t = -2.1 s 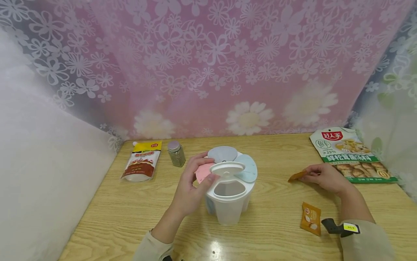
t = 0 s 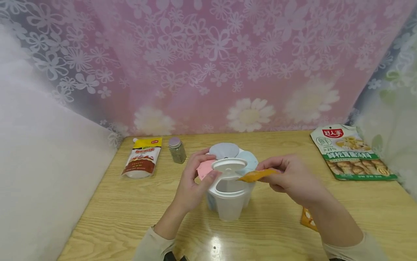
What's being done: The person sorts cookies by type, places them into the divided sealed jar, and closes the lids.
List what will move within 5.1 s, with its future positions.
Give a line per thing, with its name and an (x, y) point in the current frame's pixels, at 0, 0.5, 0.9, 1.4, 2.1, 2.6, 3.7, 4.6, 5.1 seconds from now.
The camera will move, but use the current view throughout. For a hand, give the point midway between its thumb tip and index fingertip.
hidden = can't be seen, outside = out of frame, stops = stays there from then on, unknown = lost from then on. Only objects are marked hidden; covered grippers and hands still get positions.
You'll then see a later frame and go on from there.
small orange cookie packet: (257, 175) (235, 186) (229, 189) hidden hidden hidden hidden hidden hidden
small orange cookie packet: (309, 218) (309, 218) (309, 218) (309, 218) (309, 218) (309, 218) (311, 216) (308, 215) (303, 210)
right hand: (260, 173) (247, 182) (243, 185) (246, 184) (275, 180) (295, 186) (316, 203) (313, 200) (314, 196)

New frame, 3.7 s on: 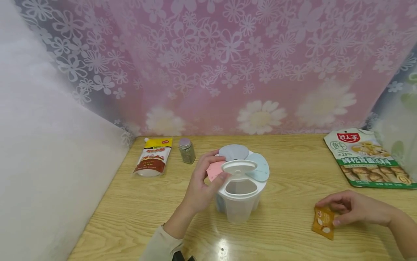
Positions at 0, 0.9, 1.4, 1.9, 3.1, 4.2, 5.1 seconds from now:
small orange cookie packet: (324, 223) (320, 222) (315, 216) (306, 201) (290, 177) (239, 187) hidden
right hand: (329, 210) (326, 207) (326, 202) (321, 192) (313, 167) (251, 180) (263, 166)

